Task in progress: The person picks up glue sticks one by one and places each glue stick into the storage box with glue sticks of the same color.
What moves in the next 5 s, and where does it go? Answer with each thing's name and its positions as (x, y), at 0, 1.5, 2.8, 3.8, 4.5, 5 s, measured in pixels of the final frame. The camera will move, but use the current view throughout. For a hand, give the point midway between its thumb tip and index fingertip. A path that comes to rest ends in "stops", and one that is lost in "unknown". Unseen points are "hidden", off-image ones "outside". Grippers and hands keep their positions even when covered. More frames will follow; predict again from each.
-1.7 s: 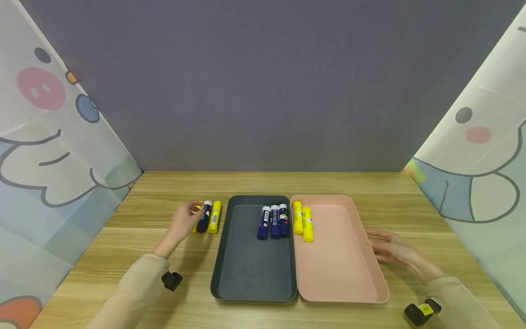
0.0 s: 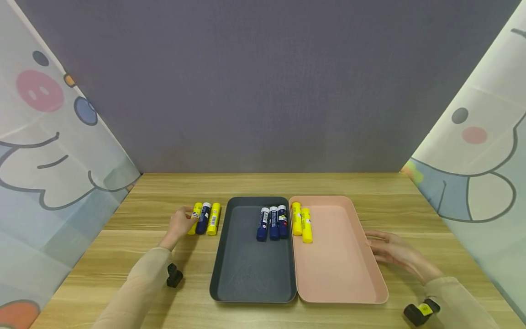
yellow glue stick: (195, 218) (194, 216) (210, 207) (243, 200) (267, 202) (284, 202)
left hand: (189, 218) (187, 215) (206, 206) (240, 198) (266, 201) (283, 201)

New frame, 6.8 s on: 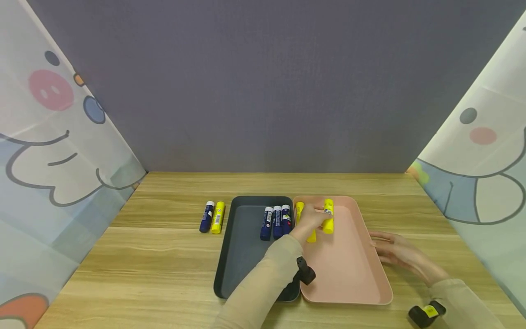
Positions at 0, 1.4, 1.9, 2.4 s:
yellow glue stick: (329, 217) (354, 226) stops
left hand: (331, 215) (327, 214) (313, 209) (298, 208)

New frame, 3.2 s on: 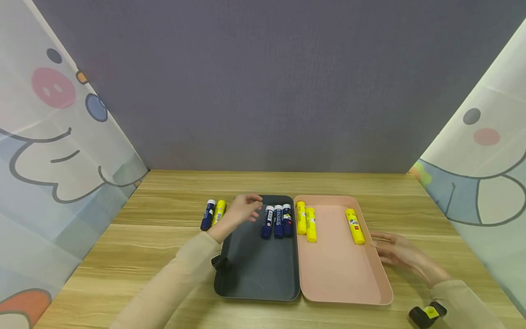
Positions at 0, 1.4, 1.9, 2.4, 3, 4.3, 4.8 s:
dark blue glue stick with white end: (208, 215) (208, 215) (209, 215) (208, 215) (208, 215) (210, 212) (217, 209)
left hand: (261, 204) (208, 209) (205, 210) (203, 213) (203, 215) (206, 212) (212, 208)

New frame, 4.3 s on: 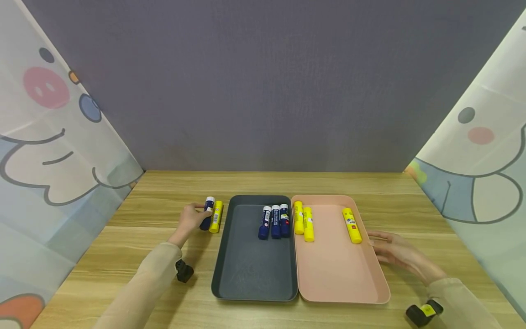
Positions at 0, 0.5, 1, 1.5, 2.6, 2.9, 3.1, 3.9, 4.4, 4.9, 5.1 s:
dark blue glue stick with white end: (207, 213) (214, 210) (226, 209) (240, 211) (252, 219) (253, 221) (253, 221) (255, 223) (236, 222) stops
left hand: (202, 213) (209, 209) (225, 207) (238, 211) (250, 220) (251, 222) (251, 222) (250, 217) (248, 212) (237, 208) (229, 206)

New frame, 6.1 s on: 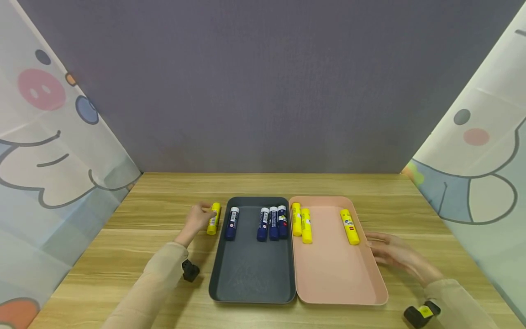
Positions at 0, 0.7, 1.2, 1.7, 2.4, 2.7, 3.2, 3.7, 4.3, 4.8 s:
yellow glue stick: (214, 218) (214, 218) (214, 218) (214, 219) (212, 214) (216, 210) (223, 205) (234, 203) (255, 200) (271, 203)
left hand: (208, 213) (207, 218) (208, 219) (208, 220) (208, 214) (210, 209) (219, 204) (231, 202) (253, 200) (270, 202)

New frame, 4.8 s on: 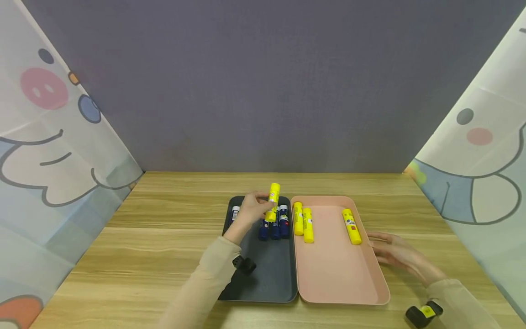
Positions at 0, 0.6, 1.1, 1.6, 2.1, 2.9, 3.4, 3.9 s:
yellow glue stick: (273, 202) (293, 210) (309, 210) (319, 212) (326, 216) (327, 225) (343, 238) (343, 238)
left hand: (272, 201) (294, 209) (311, 211) (322, 212) (328, 217) (330, 226) (331, 225) (327, 221)

